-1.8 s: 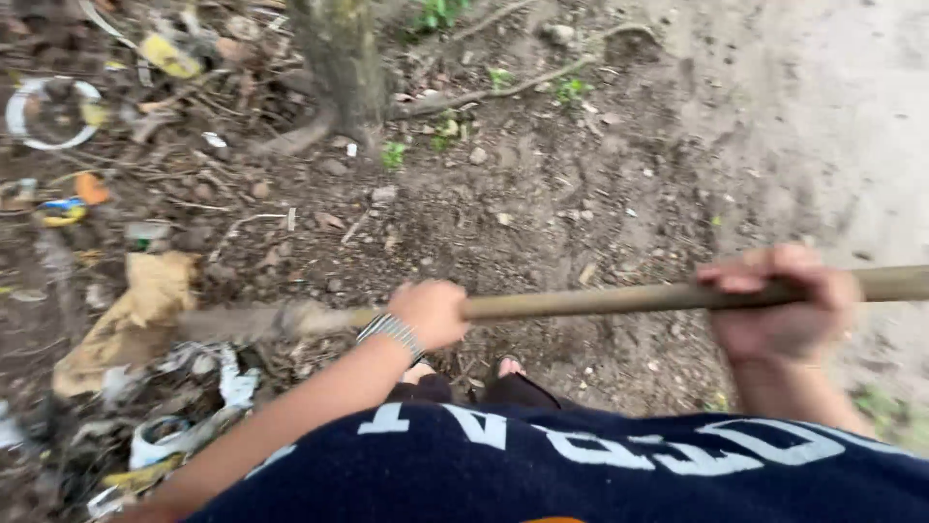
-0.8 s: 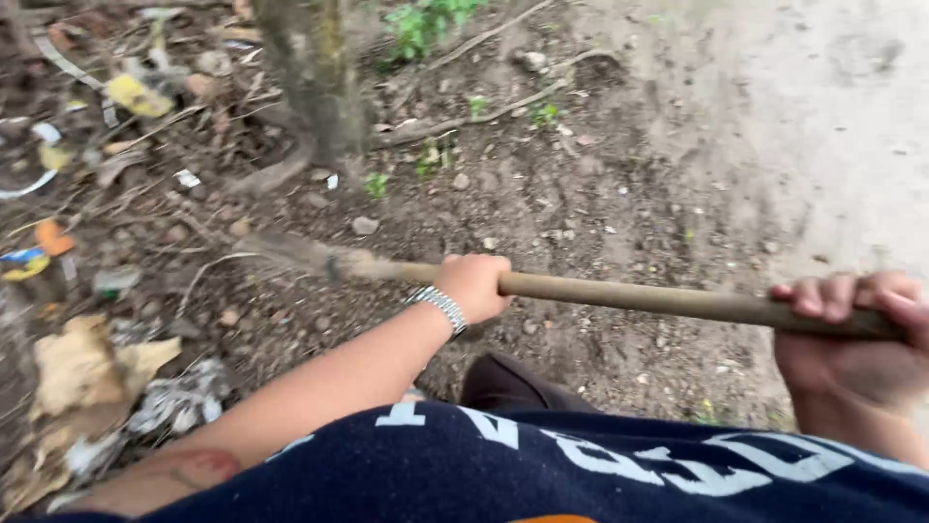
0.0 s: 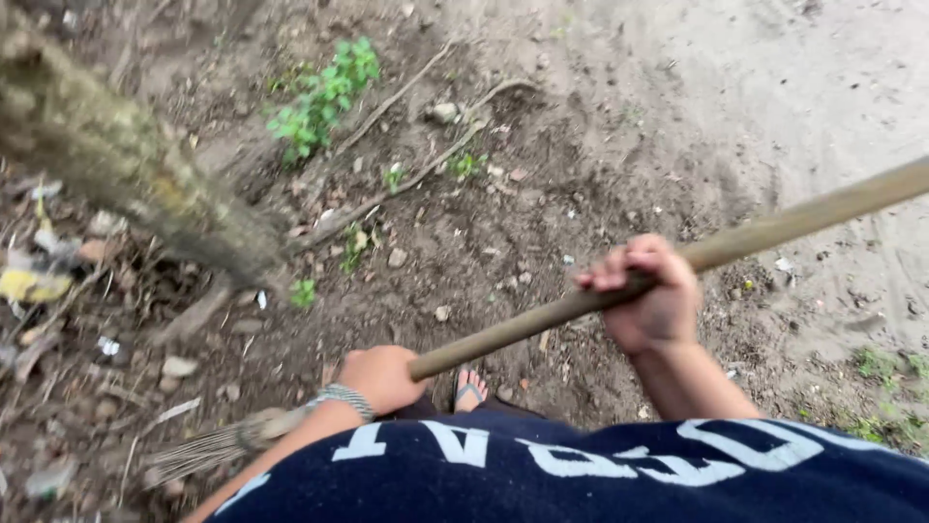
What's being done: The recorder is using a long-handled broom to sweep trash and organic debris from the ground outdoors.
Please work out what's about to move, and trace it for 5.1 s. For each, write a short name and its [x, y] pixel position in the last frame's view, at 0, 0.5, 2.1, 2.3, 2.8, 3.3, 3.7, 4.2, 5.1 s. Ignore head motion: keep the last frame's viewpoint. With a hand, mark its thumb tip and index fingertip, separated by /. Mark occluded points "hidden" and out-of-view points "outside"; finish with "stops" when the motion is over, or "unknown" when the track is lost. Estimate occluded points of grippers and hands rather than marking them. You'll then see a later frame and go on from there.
long-handled stick broom: [508, 331] [653, 142] outside outside outside outside outside outside outside
pile of dry leaves and twigs: hidden hidden hidden hidden [35, 106] [35, 106] [35, 106] [35, 106] outside
left hand: [430, 385]/[419, 379] [593, 175]/[585, 170] outside outside outside outside outside outside outside
right hand: [638, 251]/[641, 263] outside/[885, 109] unknown

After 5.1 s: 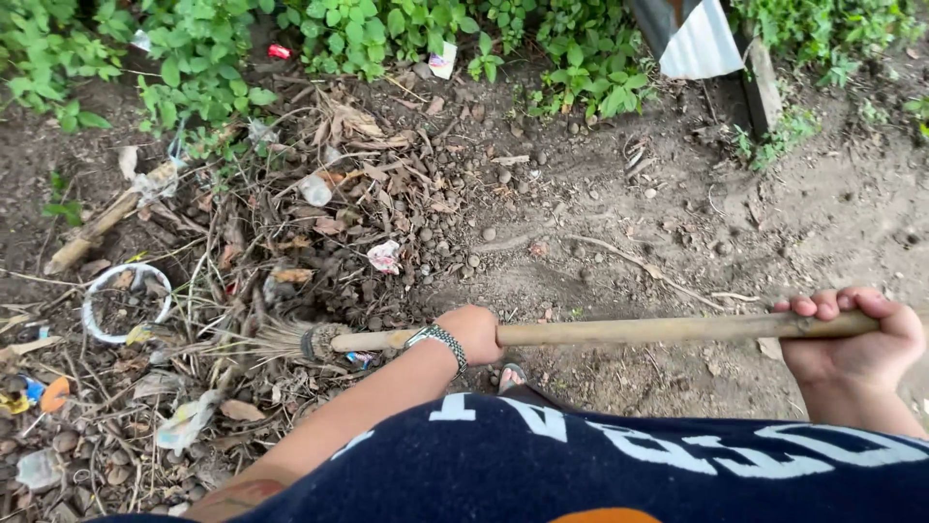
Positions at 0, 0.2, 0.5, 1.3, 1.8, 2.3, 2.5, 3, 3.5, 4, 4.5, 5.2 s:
long-handled stick broom: [566, 333] [570, 320] [588, 322] [663, 357] [653, 315] [725, 318] [660, 271] [489, 159] [688, 192] [511, 108] [667, 108] [420, 108]
white plastic ring: [126, 302] [168, 290] hidden hidden hidden hidden hidden hidden hidden hidden hidden hidden
pile of dry leaves and twigs: [298, 247] [264, 242] [291, 226] [318, 246] [325, 234] [438, 184] [352, 193] [265, 160] [390, 114] [289, 94] [375, 112] [173, 112]
left hand: [496, 355]/[492, 349] [463, 351]/[449, 344] [482, 338]/[471, 332] [536, 341]/[531, 332] [532, 311]/[523, 302] [608, 286]/[600, 275] [544, 259]/[540, 253] [388, 202]/[377, 204] [600, 189]/[597, 181] [404, 137]/[398, 137] [602, 130]/[601, 126] [343, 129]/[339, 129]
right hand: [860, 299]/[853, 314] [767, 274]/[773, 289] [791, 307]/[790, 313] [841, 378]/[836, 387] [864, 322]/[856, 333] [906, 352]/[898, 359] [809, 275]/[803, 280] [624, 118]/[627, 126] [848, 178]/[839, 189] [617, 65]/[614, 70] [852, 88]/[837, 90] [537, 82]/[530, 86]

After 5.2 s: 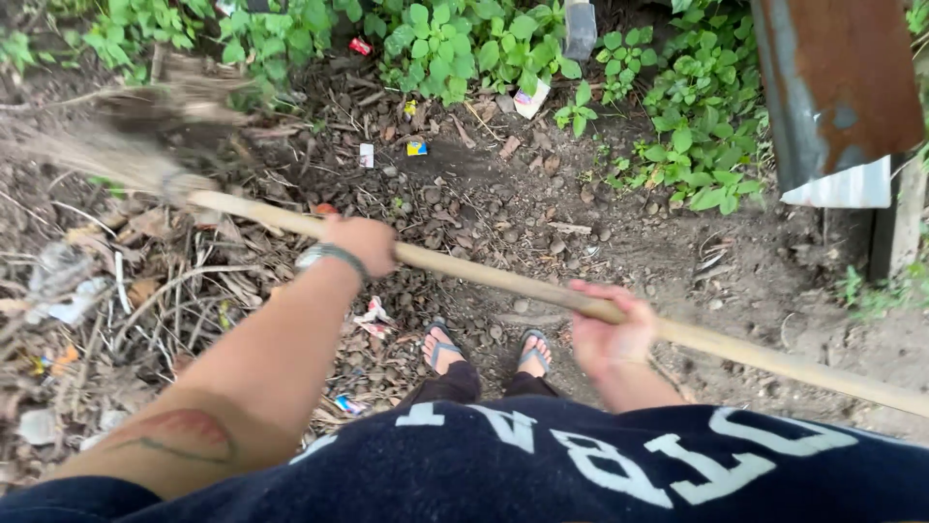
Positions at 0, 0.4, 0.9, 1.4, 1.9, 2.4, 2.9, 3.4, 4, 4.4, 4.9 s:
long-handled stick broom: [472, 272] [514, 266] [680, 350] [381, 207] [607, 318] [470, 283] [602, 346] [753, 498] [593, 504] outside outside
crumpled red and white wrapper: [373, 317] [373, 317] [373, 317] [373, 317] [373, 317] [373, 317] [373, 317] [434, 401] hidden hidden hidden
yellow and blue wrapper: hidden hidden hidden [266, 30] [296, 74] stops
pile of dry leaves and twigs: [181, 269] [176, 246] [176, 246] [236, 278] [231, 245] [140, 295] [249, 360] [389, 460] [231, 476] [395, 404] [340, 437]
left hand: [381, 264]/[379, 256] [420, 260]/[417, 251] [608, 296]/[607, 282] [264, 206]/[264, 199] [579, 323]/[575, 312] [367, 290]/[371, 282] [526, 350]/[522, 334] [649, 474]/[647, 462] [483, 477]/[480, 460] outside [615, 497]/[612, 484]
right hand: [620, 292]/[611, 293] [721, 303]/[703, 306] [815, 469]/[801, 455] [495, 211]/[484, 206] outside [596, 279]/[592, 285] [845, 373]/[837, 385] outside outside outside outside

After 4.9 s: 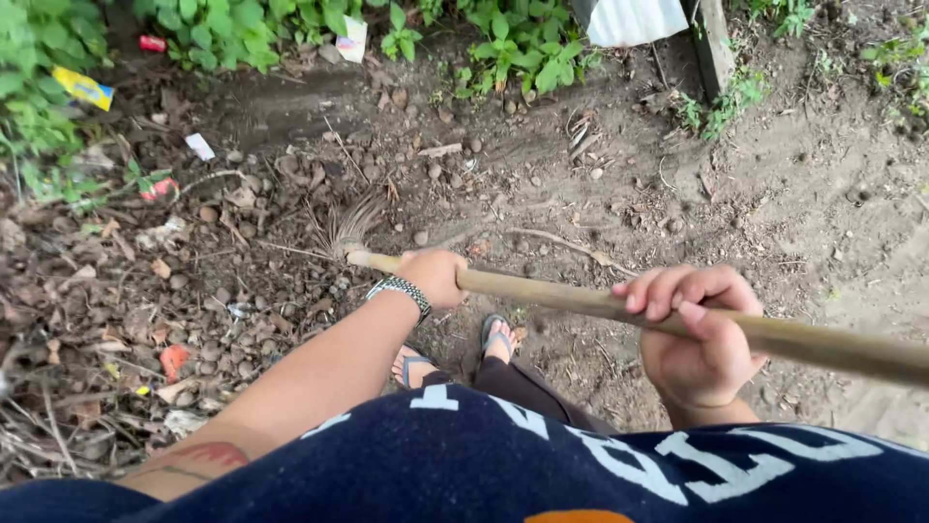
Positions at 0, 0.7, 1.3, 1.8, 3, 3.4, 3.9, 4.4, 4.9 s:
long-handled stick broom: [552, 295] [600, 293] [511, 300] [455, 283] [807, 303] [733, 288] [761, 276] [630, 267] [325, 269]
pile of dry leaves and twigs: [116, 320] [197, 283] [149, 291] [76, 347] hidden hidden [361, 273] [239, 350] outside
left hand: [459, 300]/[456, 294] [536, 287]/[526, 281] [424, 296]/[419, 284] [359, 317]/[351, 310] [700, 279]/[702, 270] [620, 275]/[616, 266] [692, 276]/[680, 267] [549, 295]/[543, 288] [224, 318]/[228, 309]
right hand: [690, 310]/[678, 309] [910, 340]/[878, 359] [621, 302]/[616, 305] [602, 242]/[601, 253] outside [900, 312]/[893, 312] outside [851, 214]/[841, 234] [476, 207]/[472, 217]

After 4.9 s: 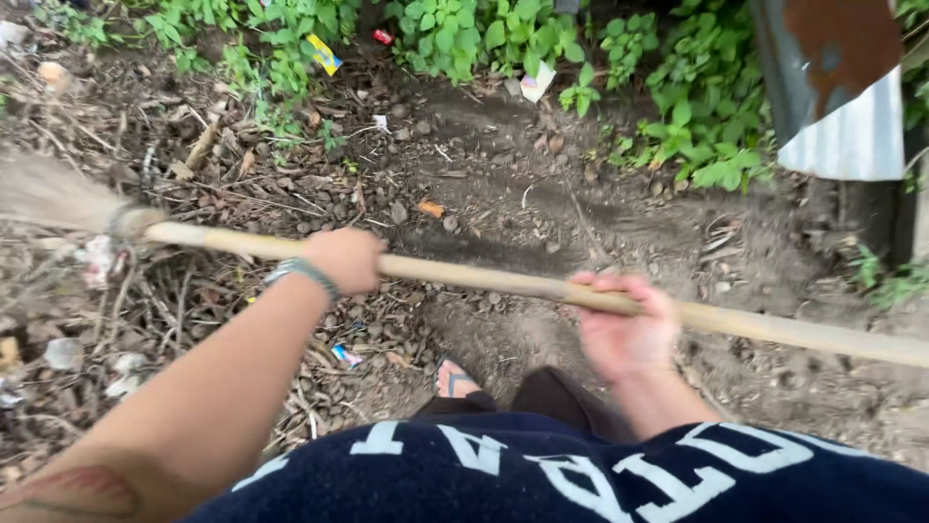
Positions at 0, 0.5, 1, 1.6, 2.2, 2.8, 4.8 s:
long-handled stick broom: [472, 278] [599, 256] [467, 107] [421, 139] [287, 13] outside outside
pile of dry leaves and twigs: [189, 269] [243, 181] [201, 127] [146, 86] [48, 60] [48, 60] outside
left hand: [373, 278]/[376, 272] [505, 262]/[508, 253] [386, 131]/[384, 127] [364, 152]/[374, 152] [225, 49]/[223, 52] [258, 149]/[228, 140] outside
right hand: [637, 286]/[629, 294] [760, 252]/[751, 254] [616, 80]/[598, 89] [559, 126]/[548, 131] outside outside outside

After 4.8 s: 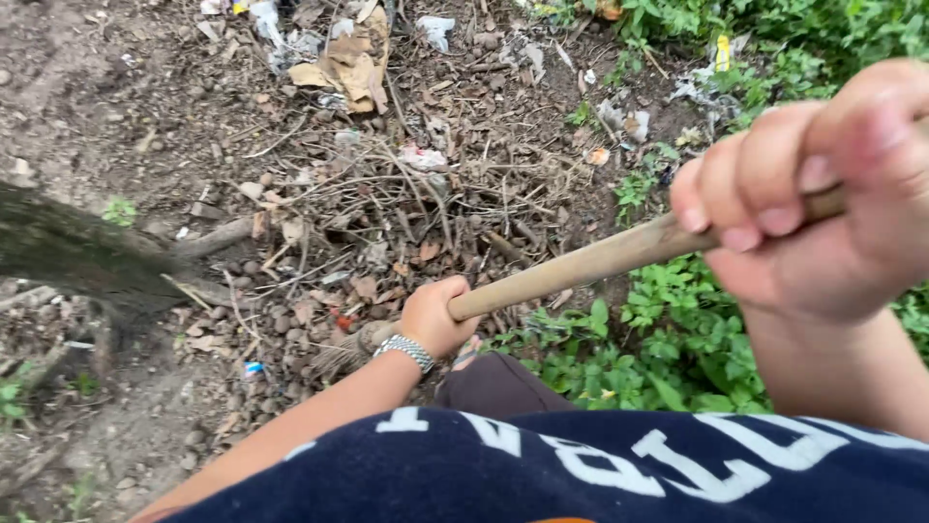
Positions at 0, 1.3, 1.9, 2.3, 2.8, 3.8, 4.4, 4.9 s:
long-handled stick broom: [573, 269] [688, 215] [597, 182] [681, 132] [740, 26] outside [379, 453] [354, 398]
pile of dry leaves and twigs: [377, 211] [417, 191] [435, 174] [516, 102] [449, 129] outside outside [95, 444]
left hand: [480, 310]/[465, 305] [574, 285]/[560, 278] [531, 250]/[522, 249] [577, 194]/[570, 195] [646, 89]/[639, 85] [270, 493]/[261, 490] [391, 398]/[386, 392] [317, 397]/[309, 392]

